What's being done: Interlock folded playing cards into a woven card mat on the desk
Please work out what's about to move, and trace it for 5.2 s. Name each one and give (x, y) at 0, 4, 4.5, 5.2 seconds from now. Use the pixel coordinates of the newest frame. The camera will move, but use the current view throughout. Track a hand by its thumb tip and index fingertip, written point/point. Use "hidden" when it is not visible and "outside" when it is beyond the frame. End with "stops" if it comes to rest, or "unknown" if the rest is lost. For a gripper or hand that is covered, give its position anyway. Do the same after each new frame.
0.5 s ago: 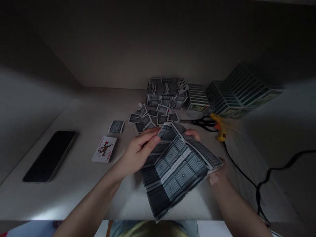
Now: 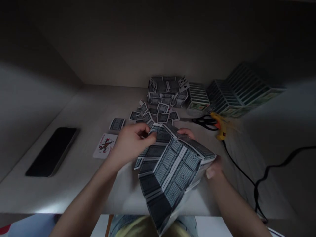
woven playing-card box: (172, 172) (182, 173) (183, 170) (158, 162)
left hand: (155, 134)/(148, 141) (158, 132)/(158, 141) (161, 137)/(162, 142) (151, 142)/(150, 140)
right hand: (213, 177)/(181, 133) (200, 139)/(187, 141) (205, 136)/(182, 141) (209, 128)/(187, 123)

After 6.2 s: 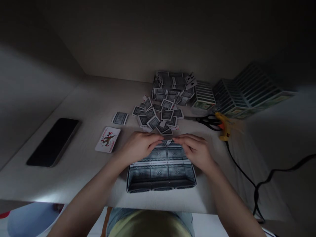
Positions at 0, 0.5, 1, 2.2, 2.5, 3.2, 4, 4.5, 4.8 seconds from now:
woven playing-card box: (161, 167) (162, 167) (162, 167) (162, 167) (162, 168) (162, 167) (162, 168) (167, 173) (165, 176)
left hand: (160, 142)/(164, 141) (161, 142)/(164, 141) (162, 144)/(164, 140) (163, 144)/(164, 141) (165, 145)/(169, 142) (162, 143)/(167, 141) (162, 143)/(168, 141) (163, 146)/(168, 143) (162, 148)/(174, 139)
right hand: (183, 142)/(172, 142) (181, 144)/(172, 144) (180, 144)/(172, 142) (179, 142)/(172, 143) (178, 142)/(172, 143) (183, 143)/(179, 134) (186, 142)/(184, 141) (184, 139)/(185, 143) (181, 140)/(179, 142)

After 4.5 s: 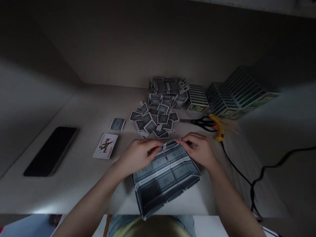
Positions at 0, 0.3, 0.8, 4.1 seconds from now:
woven playing-card box: (164, 176) (163, 179) (164, 180) (177, 170)
left hand: (160, 149)/(165, 147) (159, 152)/(170, 142) (162, 153)/(170, 145) (158, 138)/(160, 138)
right hand: (179, 142)/(182, 145) (177, 143)/(175, 145) (177, 145)/(175, 142) unknown

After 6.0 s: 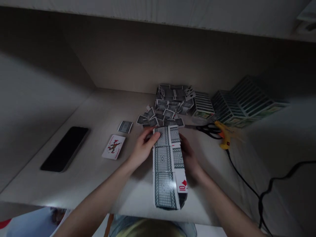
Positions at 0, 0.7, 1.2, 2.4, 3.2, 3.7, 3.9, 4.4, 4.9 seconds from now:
woven playing-card box: (169, 168) (170, 179) (166, 179) (162, 178) (158, 172) (159, 177) (159, 176) (161, 182) (163, 182)
left hand: (158, 133)/(159, 129) (169, 145)/(170, 135) (164, 148)/(169, 131) (165, 152)/(167, 134) (160, 151)/(163, 128) (156, 145)/(161, 129) (155, 146)/(161, 130) (154, 154)/(165, 131) (151, 152)/(164, 134)

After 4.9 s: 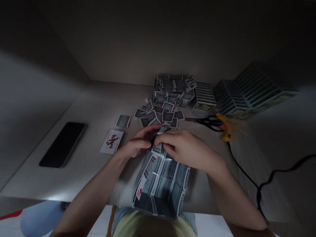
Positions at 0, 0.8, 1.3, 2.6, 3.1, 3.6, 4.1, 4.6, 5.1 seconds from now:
woven playing-card box: (162, 177) (162, 180) (162, 180) (162, 180) (162, 181) (163, 183) (158, 174) (155, 171) (155, 171)
folded playing-card piece with red diamond: hidden hidden hidden (166, 155) (171, 158) (175, 164) (172, 168) (166, 169) (167, 169)
left hand: (149, 147)/(163, 128) (151, 156)/(164, 132) (152, 157)/(166, 132) (156, 154)/(167, 131) (157, 154)/(167, 132) (162, 164)/(168, 129) (154, 148)/(163, 144) stops
right hand: (165, 145)/(155, 149) (159, 162)/(155, 144) (159, 161)/(155, 142) (160, 149)/(166, 155) (162, 145)/(153, 144) (165, 146)/(162, 146) (166, 147)/(169, 146) (171, 145)/(168, 144) (170, 146)/(167, 143)

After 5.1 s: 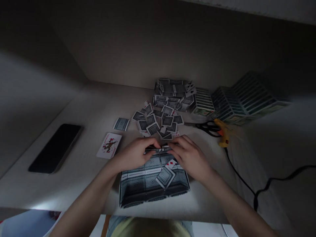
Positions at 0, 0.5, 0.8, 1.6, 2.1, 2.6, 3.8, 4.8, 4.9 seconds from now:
left hand: (155, 152)/(161, 150) (156, 152)/(162, 150) (157, 152)/(163, 149) (159, 152)/(167, 148) (163, 153)/(169, 150) (163, 154)/(167, 152) (157, 148)/(163, 145) stops
right hand: (170, 152)/(167, 148) (172, 152)/(168, 148) (172, 153)/(169, 149) (172, 152)/(170, 150) (175, 152)/(173, 150) (174, 152)/(173, 151) (164, 172)/(161, 170) (178, 143)/(174, 142) (177, 144)/(172, 143)

